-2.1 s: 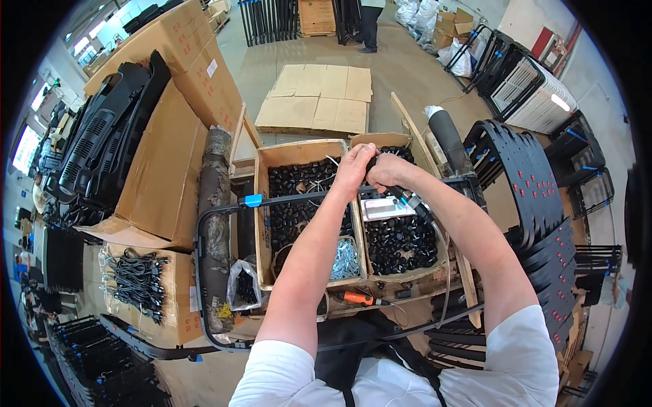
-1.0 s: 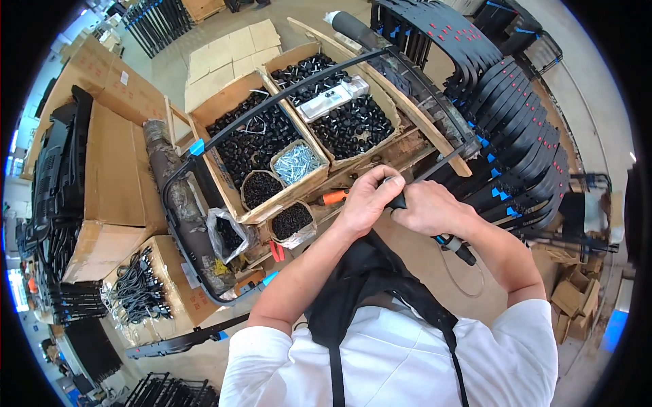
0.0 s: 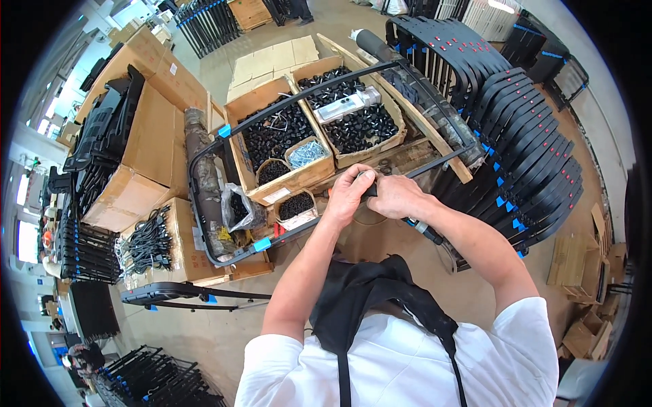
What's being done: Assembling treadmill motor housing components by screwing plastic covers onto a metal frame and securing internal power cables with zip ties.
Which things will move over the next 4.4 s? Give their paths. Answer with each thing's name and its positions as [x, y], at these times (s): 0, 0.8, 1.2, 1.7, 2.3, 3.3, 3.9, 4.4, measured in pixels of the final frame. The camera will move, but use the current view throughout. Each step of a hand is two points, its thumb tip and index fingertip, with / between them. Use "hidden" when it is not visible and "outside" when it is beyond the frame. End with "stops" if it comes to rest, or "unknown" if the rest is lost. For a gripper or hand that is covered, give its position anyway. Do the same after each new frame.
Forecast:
black pneumatic drill: [383, 195] [387, 183] [276, 169] [250, 176] [249, 175] [247, 174] [253, 172] [255, 170]
left hand: [371, 173]/[375, 174] [373, 160]/[375, 162] [260, 152]/[281, 162] [239, 164]/[247, 177] [239, 163]/[241, 174] [242, 160]/[237, 176] [251, 162]/[242, 175] [251, 159]/[242, 171]
right hand: [373, 201]/[384, 199] [376, 193]/[381, 179] [288, 183]/[278, 155] [257, 184]/[245, 163] [254, 185]/[247, 160] [252, 186]/[247, 169] [263, 183]/[258, 165] [267, 181]/[260, 161]

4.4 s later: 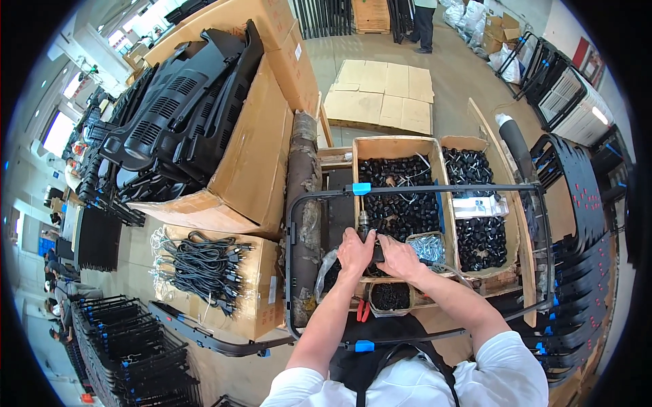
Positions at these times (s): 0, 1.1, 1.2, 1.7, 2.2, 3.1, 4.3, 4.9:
black pneumatic drill: [372, 246] [371, 240] [371, 241] [373, 242] [374, 302] [358, 374] [357, 368] [355, 373]
left hand: [373, 232]/[354, 237] [375, 225]/[354, 224] [375, 226]/[355, 225] [377, 228]/[357, 228] [372, 278]/[368, 282] [356, 356]/[354, 359] [357, 349]/[351, 348] [356, 357]/[352, 358]
right hand: [380, 264]/[383, 240] [379, 257]/[379, 233] [379, 257]/[378, 235] [381, 261]/[379, 238] [384, 319]/[379, 295] [365, 384]/[366, 365] [361, 380]/[362, 368] [362, 385]/[363, 372]

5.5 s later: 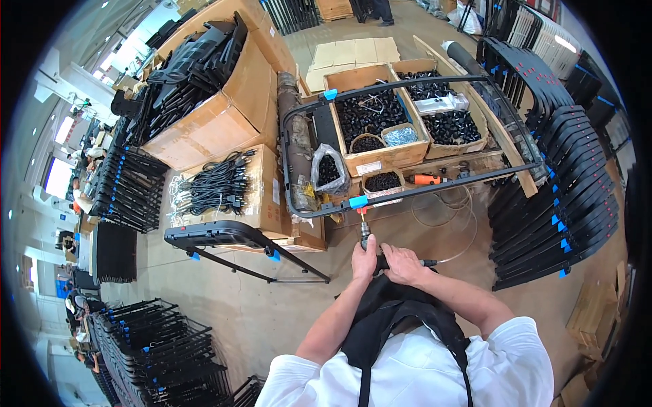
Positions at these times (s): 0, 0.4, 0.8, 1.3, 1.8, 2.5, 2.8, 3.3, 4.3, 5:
black pneumatic drill: [377, 257] [377, 254] [376, 252] [376, 257] [396, 263] [483, 171] stops
black threaded foot knob: hidden hidden hidden hidden hidden hidden [437, 142] [460, 92] [478, 76] [480, 76]
black threaded foot knob: hidden hidden hidden hidden hidden hidden hidden [441, 147] [511, 147] [538, 170]
left hand: [372, 236]/[370, 248] [373, 232]/[367, 244] [373, 230]/[366, 241] [374, 236]/[369, 246] [392, 254]/[388, 260] [446, 143]/[446, 140] [441, 151]/[438, 143] [462, 92]/[462, 95] [478, 76]/[479, 74] [478, 75]/[481, 75]
right hand: [386, 272]/[385, 245] [386, 269]/[386, 238] [386, 266]/[382, 241] [387, 269]/[381, 252] [406, 281]/[399, 260] [483, 191]/[487, 177] [496, 211]/[492, 213] [441, 149]/[440, 152] [511, 148]/[509, 146] [540, 175]/[539, 167]

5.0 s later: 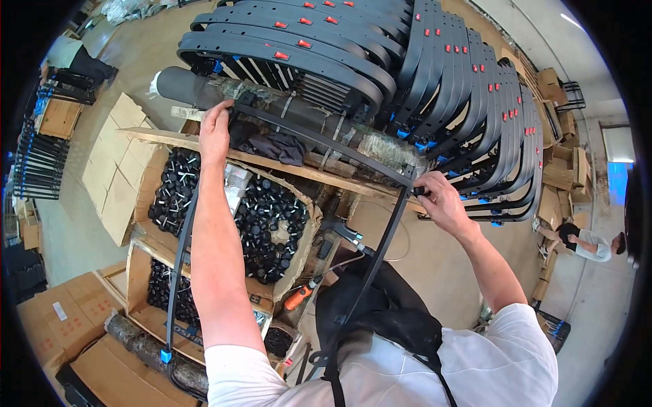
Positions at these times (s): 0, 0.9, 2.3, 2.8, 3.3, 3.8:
black threaded foot knob: [230, 108] [230, 114] [246, 100] [237, 108] stops
left hand: [225, 110]/[231, 102] [234, 111]/[233, 100] [257, 101]/[227, 86] [243, 100]/[206, 87] [232, 112]/[201, 98] [246, 105]/[225, 111]
right hand: [425, 198]/[418, 186] [414, 200]/[423, 182] [417, 187]/[425, 185] [411, 201]/[422, 193] stops

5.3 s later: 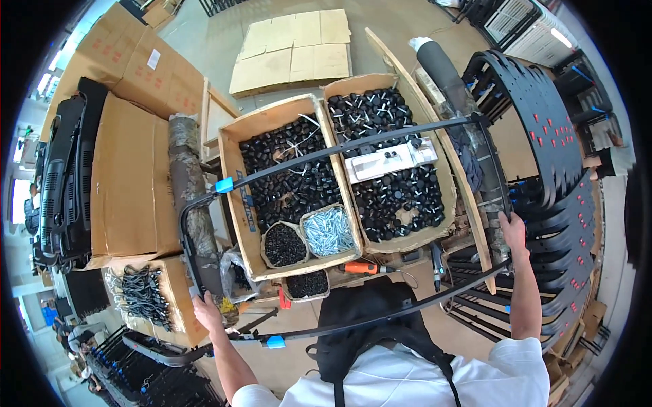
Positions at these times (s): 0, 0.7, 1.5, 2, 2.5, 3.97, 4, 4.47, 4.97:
black metal frame with blue clips: [348, 236] [346, 248] [335, 231] stops
black threaded knob: hidden [379, 123] [367, 204] [367, 205] [349, 287] [386, 321] [387, 321] [386, 314] [394, 309]
black threaded knob: hidden hidden [384, 155] [367, 158] [338, 145] [336, 141] stops
left hand: [207, 294]/[198, 297] [208, 302]/[194, 302] [366, 201]/[367, 196] [364, 207]/[369, 200] [353, 292]/[356, 278] [388, 329]/[392, 315] [389, 329]/[393, 315] [387, 320]/[393, 309] [399, 317]/[397, 309]
right hand: [503, 217]/[508, 222] [378, 131]/[374, 126] [386, 164]/[381, 156] [371, 168]/[360, 154] [347, 143]/[335, 141] [339, 140]/[339, 133] [341, 140]/[340, 133] [335, 134]/[344, 123] [345, 142]/[349, 125]

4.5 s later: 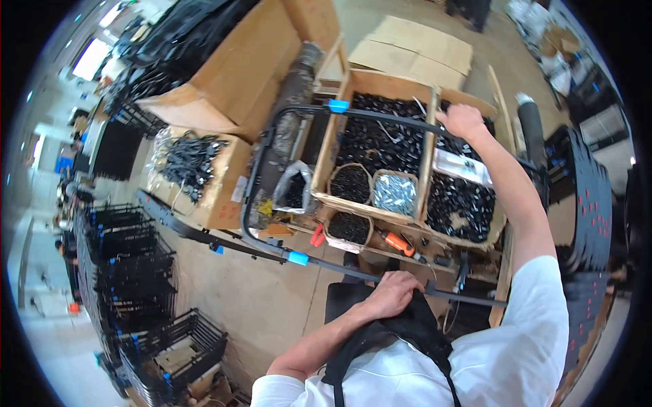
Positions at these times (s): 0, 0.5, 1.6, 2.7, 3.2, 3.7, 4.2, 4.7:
black threaded knob: [413, 286] [420, 287] [422, 289] [431, 281] hidden hidden hidden hidden
coiled black power cable: hidden hidden hidden hidden [191, 145] [201, 132] [123, 128] [298, 234]
left hand: [411, 292]/[420, 285] [421, 296]/[422, 289] [417, 302]/[425, 292] [419, 300]/[437, 275] [198, 137]/[199, 139] [210, 128]/[210, 132] [120, 124]/[123, 120] [291, 244]/[291, 241]
right hand: [445, 120]/[453, 118] [449, 130]/[456, 121] [460, 129]/[462, 127] [442, 126]/[452, 118] [416, 295]/[425, 289] [431, 290]/[449, 299] [426, 298]/[447, 297] [422, 279]/[436, 286]

